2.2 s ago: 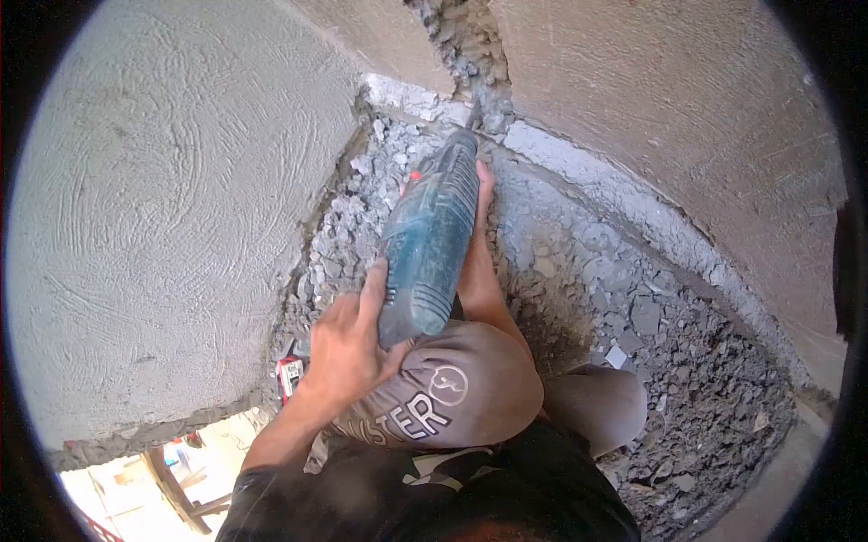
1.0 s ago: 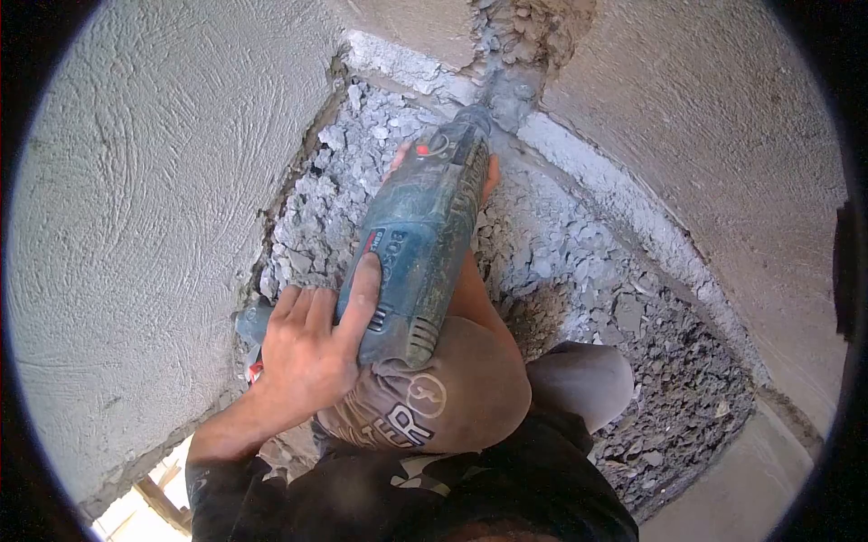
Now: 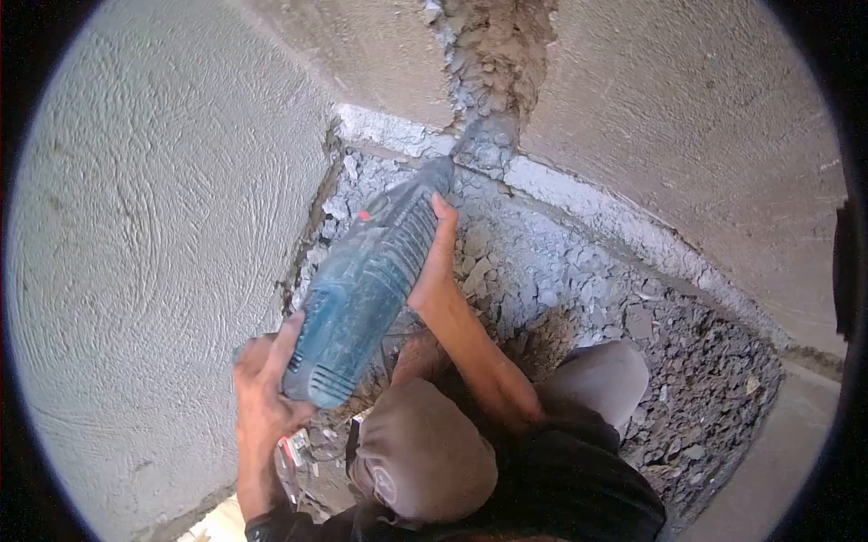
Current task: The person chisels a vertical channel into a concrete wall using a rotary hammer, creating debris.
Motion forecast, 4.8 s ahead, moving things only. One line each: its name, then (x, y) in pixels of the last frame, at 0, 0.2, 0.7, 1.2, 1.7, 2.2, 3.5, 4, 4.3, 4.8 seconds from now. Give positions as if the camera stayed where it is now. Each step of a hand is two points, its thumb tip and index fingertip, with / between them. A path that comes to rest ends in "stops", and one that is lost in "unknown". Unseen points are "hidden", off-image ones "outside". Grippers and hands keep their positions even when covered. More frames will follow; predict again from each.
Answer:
blue Bosch rotary hammer: (373, 275) (367, 253) (352, 169) (366, 251) (341, 222) (334, 167) (330, 169) (349, 199) (367, 118) (386, 54)
left hand: (315, 385)/(296, 310) (303, 378)/(267, 288) (252, 249)/(295, 145) (304, 345)/(303, 269) (307, 371)/(252, 301) (270, 310)/(224, 235) (316, 289)/(238, 180) (308, 309)/(270, 242) (330, 175)/(277, 111) (479, 40)/(402, 4)
right hand: (440, 192)/(382, 197) (464, 158)/(381, 159) (484, 119)/(398, 105) (445, 173)/(396, 171) (451, 171)/(392, 157) (459, 117)/(394, 115) (474, 111)/(413, 111) (436, 141)/(408, 135) (493, 94)/(427, 87) (513, 69)/(447, 65)

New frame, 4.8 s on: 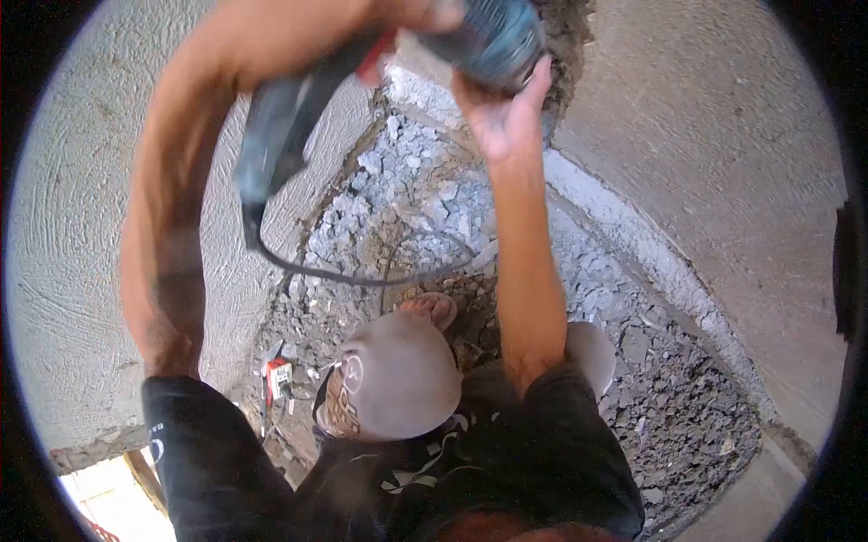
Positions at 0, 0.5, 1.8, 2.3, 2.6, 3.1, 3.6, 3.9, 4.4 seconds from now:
blue Bosch rotary hammer: (427, 27) (419, 211) (322, 112) (342, 174) (352, 229) (352, 243) (361, 220) (367, 228) (359, 214)
left hand: (480, 22)/outside (371, 303)/(357, 225) (232, 219)/(207, 146) (280, 275)/(263, 169) (294, 344)/(281, 282) (294, 350)/(298, 310) (321, 320)/(304, 242) (321, 343)/(297, 263) (292, 303)/(297, 270)
right hand: (552, 62)/(493, 47) (495, 157)/(458, 155) (493, 60)/(428, 56) (488, 99)/(430, 93) (425, 161)/(408, 163) (404, 172)/(398, 175) (444, 123)/(420, 133) (448, 143)/(421, 151) (415, 152)/(406, 155)

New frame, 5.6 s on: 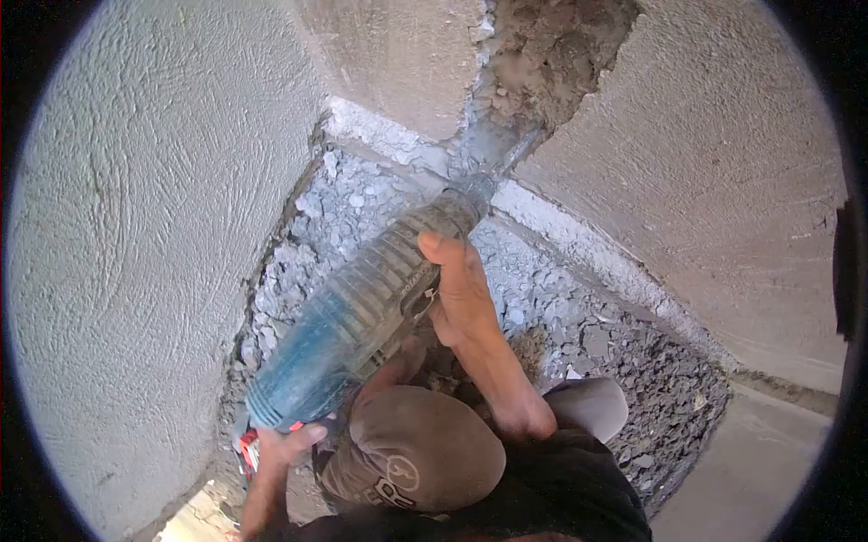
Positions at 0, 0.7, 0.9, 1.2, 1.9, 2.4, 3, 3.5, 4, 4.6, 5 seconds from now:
blue Bosch rotary hammer: (364, 309) (361, 316) (366, 317) (397, 318) (333, 387) (335, 351) outside outside (242, 244) (383, 340) (370, 307)
left hand: (318, 432)/(309, 387) (331, 441)/(311, 395) (339, 440)/(311, 393) (380, 442)/(340, 395) (323, 513)/(241, 439) (273, 514)/(132, 410) unknown
right hand: (421, 239)/(412, 230) (421, 235)/(404, 235) (439, 229)/(417, 228) (472, 214)/(437, 221) (464, 246)/(394, 226) (559, 174)/(420, 136) outside outside (480, 100)/(368, 84) (433, 242)/(424, 233) (427, 210)/(419, 212)

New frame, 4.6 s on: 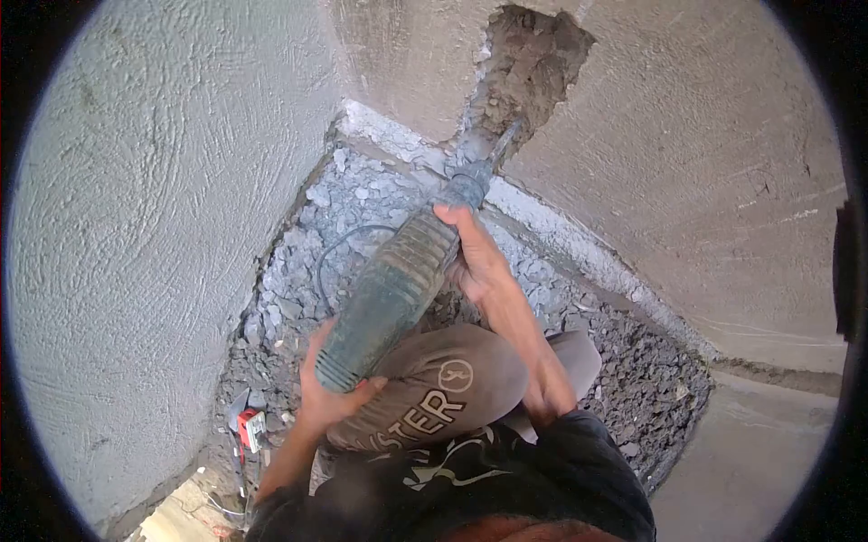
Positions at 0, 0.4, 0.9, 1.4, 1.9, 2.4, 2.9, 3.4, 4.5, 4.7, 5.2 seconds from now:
blue Bosch rotary hammer: (400, 282) (389, 258) (426, 273) (405, 283) (421, 271) (404, 284) (421, 278) (400, 272) (390, 266) (388, 245) (377, 269)
left hand: (381, 377)/(341, 319) (371, 345)/(342, 291) (415, 364)/(373, 303) (381, 390)/(345, 326) (411, 360)/(367, 300) (384, 389)/(348, 330) (406, 370)/(367, 311) (385, 376)/(350, 318) (371, 368)/(332, 310) (366, 347)/(331, 283) (366, 376)/(315, 319)
right hand: (443, 203)/(433, 202) (438, 181)/(429, 187) (464, 197)/(447, 198) (442, 221)/(443, 207) (462, 194)/(451, 189) (441, 223)/(437, 211) (466, 202)/(453, 202) (440, 209)/(437, 197) (440, 200)/(426, 190) (442, 181)/(428, 178) (426, 196)/(416, 186)

